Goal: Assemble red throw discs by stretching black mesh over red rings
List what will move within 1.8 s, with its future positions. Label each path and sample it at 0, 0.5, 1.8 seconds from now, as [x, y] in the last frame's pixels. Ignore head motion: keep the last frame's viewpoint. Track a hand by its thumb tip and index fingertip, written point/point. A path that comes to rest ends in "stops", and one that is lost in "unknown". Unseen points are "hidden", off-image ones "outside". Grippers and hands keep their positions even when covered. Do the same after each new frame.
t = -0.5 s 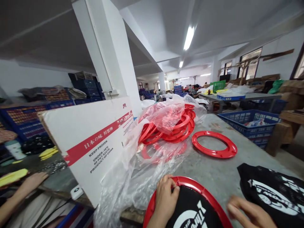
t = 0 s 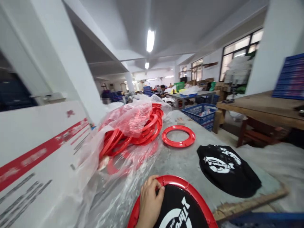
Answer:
red ring with black Throw Ball mesh: [173, 214] [175, 211] outside

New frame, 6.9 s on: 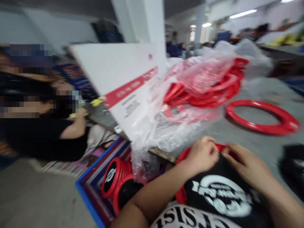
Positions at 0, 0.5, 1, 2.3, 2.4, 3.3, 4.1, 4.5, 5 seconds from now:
red ring with black Throw Ball mesh: [219, 189] [225, 188] [223, 188] [233, 197] [234, 198] [233, 201] [241, 200] stops
left hand: [219, 153]/[219, 156] [218, 150]/[220, 152] [215, 147]/[217, 151] [216, 150]/[217, 152] [216, 150]/[218, 152] [213, 150]/[215, 153] [215, 156]/[219, 153] [217, 152]/[217, 154] [215, 151]/[216, 154]

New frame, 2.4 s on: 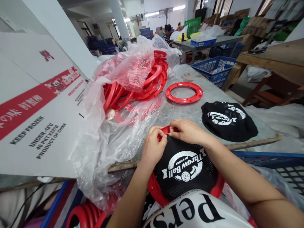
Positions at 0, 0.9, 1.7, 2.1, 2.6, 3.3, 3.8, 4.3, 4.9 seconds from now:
red ring with black Throw Ball mesh: [184, 167] [185, 168] [188, 163] [187, 164] [188, 163] [190, 163] stops
left hand: [163, 136]/[164, 138] [163, 137]/[164, 139] [165, 141]/[166, 138] [165, 137]/[165, 138] [164, 137]/[165, 139] [165, 145]/[167, 137] [167, 142]/[168, 141] [166, 139]/[167, 141] [164, 139]/[166, 141]

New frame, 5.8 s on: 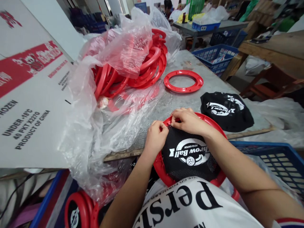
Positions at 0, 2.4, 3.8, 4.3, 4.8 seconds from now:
red ring with black Throw Ball mesh: [190, 152] hidden [163, 134] [179, 149] [177, 145]

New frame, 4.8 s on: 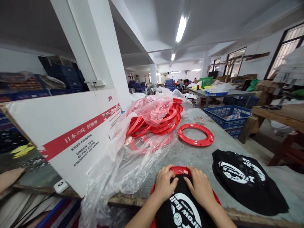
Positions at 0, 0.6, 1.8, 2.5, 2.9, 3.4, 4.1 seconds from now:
red ring with black Throw Ball mesh: [184, 206] [184, 202] [180, 195] [179, 195] [189, 212] [185, 207] [185, 205]
left hand: [175, 178]/[175, 181] [175, 180]/[175, 181] [182, 182]/[178, 179] [183, 182]/[179, 179] [179, 181]/[177, 180] [174, 177]/[174, 178] [174, 172]/[174, 174]

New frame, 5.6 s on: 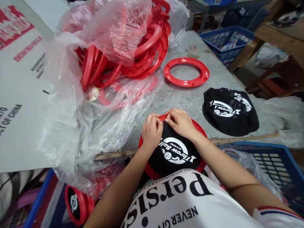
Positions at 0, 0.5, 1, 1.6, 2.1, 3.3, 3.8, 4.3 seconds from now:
red ring with black Throw Ball mesh: [174, 149] [174, 150] [173, 150] [174, 150] [174, 149] [184, 153] [177, 146] [176, 150]
left hand: [159, 122]/[160, 124] [164, 129]/[161, 130] [155, 127]/[156, 129] [153, 126]/[155, 129] [153, 126]/[155, 128] [159, 136]/[160, 135] [170, 137]/[166, 133] [166, 127]/[164, 125]
right hand: [166, 119]/[168, 120] [167, 118]/[169, 121] [167, 119]/[163, 119] [160, 122]/[161, 125] [160, 121]/[161, 124] [169, 122]/[171, 124] unknown

